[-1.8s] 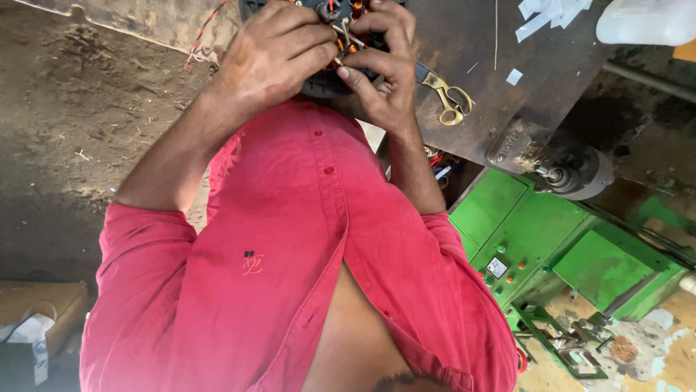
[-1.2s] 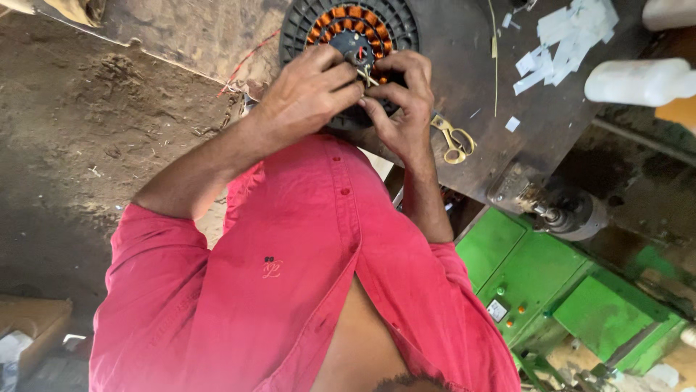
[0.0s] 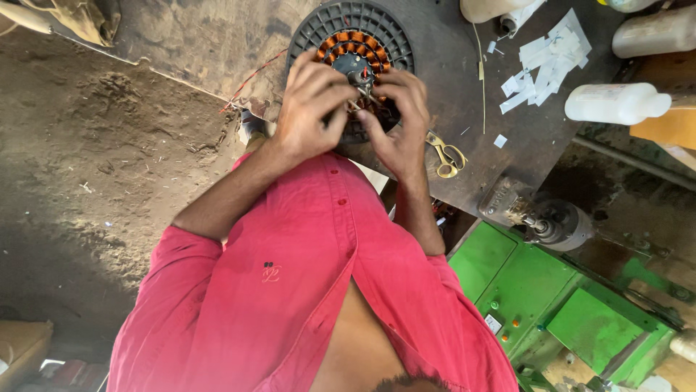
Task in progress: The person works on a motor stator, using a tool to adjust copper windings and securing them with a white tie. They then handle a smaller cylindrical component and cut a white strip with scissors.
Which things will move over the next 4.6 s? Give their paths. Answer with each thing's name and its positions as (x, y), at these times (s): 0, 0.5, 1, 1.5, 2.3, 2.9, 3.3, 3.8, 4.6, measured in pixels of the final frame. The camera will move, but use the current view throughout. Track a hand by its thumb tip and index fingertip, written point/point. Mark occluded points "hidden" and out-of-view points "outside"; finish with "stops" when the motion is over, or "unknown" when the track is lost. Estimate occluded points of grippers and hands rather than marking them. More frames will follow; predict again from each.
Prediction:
copper-wound motor stator on black ribbed disc: (351, 72) (350, 76) (348, 72) (348, 75) (343, 75) (342, 80) (340, 79) (342, 78) (344, 85)
left hand: (344, 103)/(353, 95) (361, 118)/(357, 113) (361, 121)/(366, 106) (355, 109)/(359, 98) (343, 119)/(350, 110) (344, 122)/(348, 116) (349, 121)/(355, 112) (346, 115)/(351, 109) (344, 128)/(324, 62)
right hand: (362, 112)/(377, 94) (374, 116)/(380, 113) (370, 117)/(377, 113) (363, 121)/(366, 109) (363, 125)/(366, 117) (356, 130)/(363, 118) (353, 128)/(360, 116) (356, 122)/(364, 110) (356, 107)/(367, 110)

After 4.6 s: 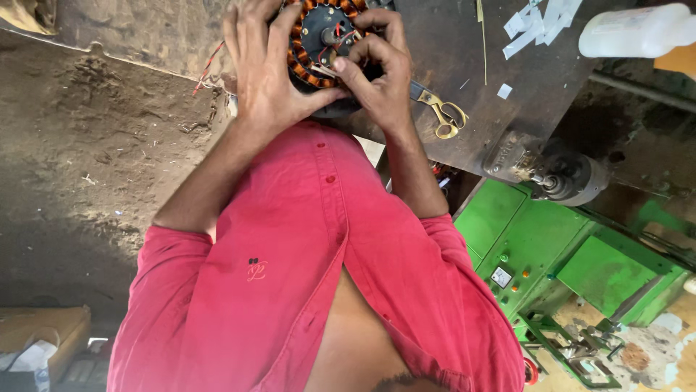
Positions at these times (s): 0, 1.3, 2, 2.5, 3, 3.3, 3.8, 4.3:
copper-wound motor stator on black ribbed disc: (324, 36) (328, 36) (335, 39) (338, 40) (343, 41) stops
left hand: (332, 89)/(295, 10) (331, 27)/(309, 16) (352, 39)/(342, 29) (358, 35)/(356, 27) (368, 29)/(362, 22) (365, 35)/(371, 40) (360, 32)/(363, 9) (358, 50)/(350, 44)
right hand: (342, 63)/(355, 64) (335, 59)/(351, 48) (344, 74)/(350, 62) (354, 66)/(357, 61) (341, 63)/(353, 47) (342, 59)/(355, 40) (343, 66)/(354, 56) (350, 67)/(361, 40)

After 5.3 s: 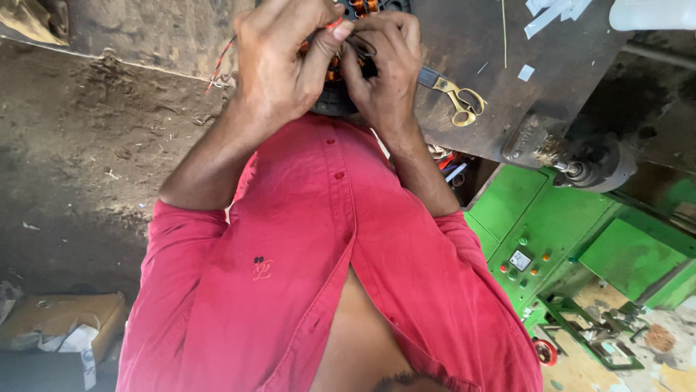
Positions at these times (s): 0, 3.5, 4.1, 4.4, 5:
copper-wound motor stator on black ribbed disc: (334, 36) outside stops
gold-handled scissors: (445, 86) (445, 86) (452, 67) (443, 88) outside
white tie string: hidden hidden (492, 17) (489, 25) (514, 34)
left hand: (339, 21)/(331, 21) (477, 94)/(485, 66) (450, 63)/(464, 57) (451, 66)/(462, 59) (467, 88)/(482, 81)
right hand: (344, 46)/(351, 35) outside/(570, 2) (479, 100)/(481, 78) (452, 116)/(454, 111) outside/(505, 4)

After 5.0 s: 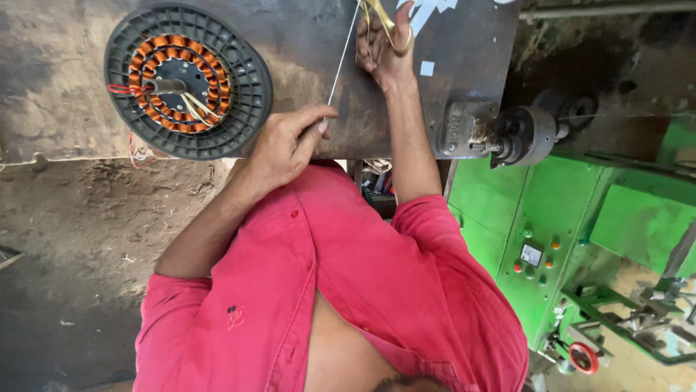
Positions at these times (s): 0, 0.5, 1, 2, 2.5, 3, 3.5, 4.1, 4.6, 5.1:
copper-wound motor stator on black ribbed disc: (184, 83) (184, 83) (184, 83) (184, 83) (215, 82) (208, 84) (223, 78) (232, 63) (244, 67) (244, 67)
gold-handled scissors: (374, 5) (370, 75) (355, 67) stops
white tie string: (340, 65) (315, 104) (316, 162) (320, 88) hidden hidden hidden (242, 66) (252, 71) (246, 68)
left hand: (321, 125)/(333, 114) (297, 134)/(305, 124) (301, 144)/(302, 132) (262, 126)/(219, 86) (276, 121)/(217, 59) (267, 120)/(236, 76) (254, 90)/(250, 85) (229, 79)/(213, 53) (228, 72)/(226, 59) (204, 67)/(207, 53)
right hand: (415, 7)/(363, 31) (365, 93)/(375, 93) (320, 155)/(305, 114) (330, 87)/(331, 81) (276, 77)/(272, 68) (276, 83)/(266, 71) (276, 82)/(267, 68) (296, 76)/(288, 68) (293, 75)/(287, 68) (289, 78)/(283, 66)

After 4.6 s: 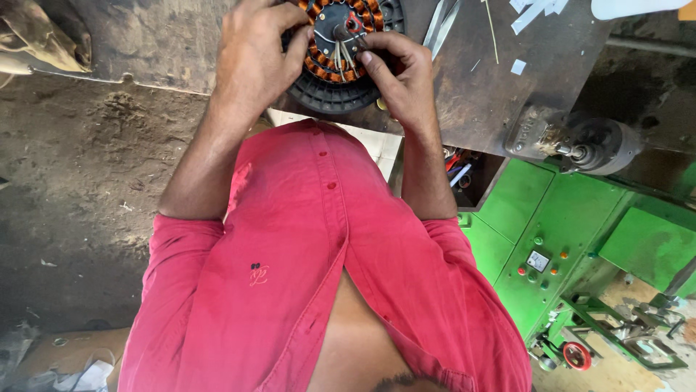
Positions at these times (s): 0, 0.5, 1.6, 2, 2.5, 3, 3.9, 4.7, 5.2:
white tie string: (326, 38) (320, 33) (326, 80) (335, 85) (333, 76) (327, 72) (348, 79) (337, 73) (319, 49)
left hand: (303, 33)/(305, 18) (277, 20)/(285, 6) (345, 72)/(335, 68) (344, 69)/(342, 67) (345, 70)/(334, 72) (317, 78)/(315, 69) (305, 100)/(294, 108) (290, 103)/(289, 96) (246, 70)/(232, 14)
right hand: (365, 53)/(361, 44) (362, 56)/(359, 42) (353, 91)/(350, 76) (359, 50)/(359, 46) (358, 71)/(363, 65) (393, 105)/(389, 114) (418, 59)/(407, 75) (405, 18)/(404, 30) (335, 46)/(348, 25)

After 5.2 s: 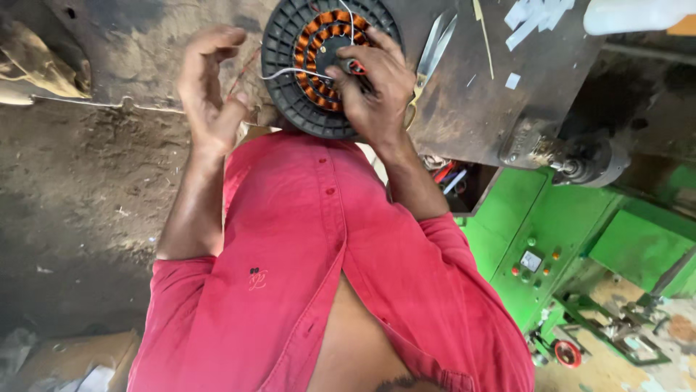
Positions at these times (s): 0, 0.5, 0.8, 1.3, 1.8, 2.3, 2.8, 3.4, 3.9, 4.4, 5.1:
white tie string: (315, 74) (324, 57) (332, 42) (344, 102) (334, 86) (325, 70) (331, 89) (343, 72) (342, 67) (346, 68) (311, 92)
left hand: (243, 94)/(229, 41) (308, 92)/(303, 49) (312, 74)/(312, 53) (325, 132)/(319, 111) (319, 107)/(325, 93) (314, 100)/(318, 93) (316, 114)/(326, 105) (301, 98)/(319, 69) (282, 113)/(320, 70) (279, 119)/(315, 71) (269, 113)/(282, 101)
right hand: (331, 71)/(344, 52) (354, 66)/(353, 36) (352, 61)/(358, 39) (339, 182)/(339, 174) (317, 122)/(322, 120) (333, 83)/(336, 77) (330, 113)/(336, 108) (362, 59)/(373, 70) (377, 46)/(389, 61) (383, 55)/(390, 70) (368, 87)/(360, 92)

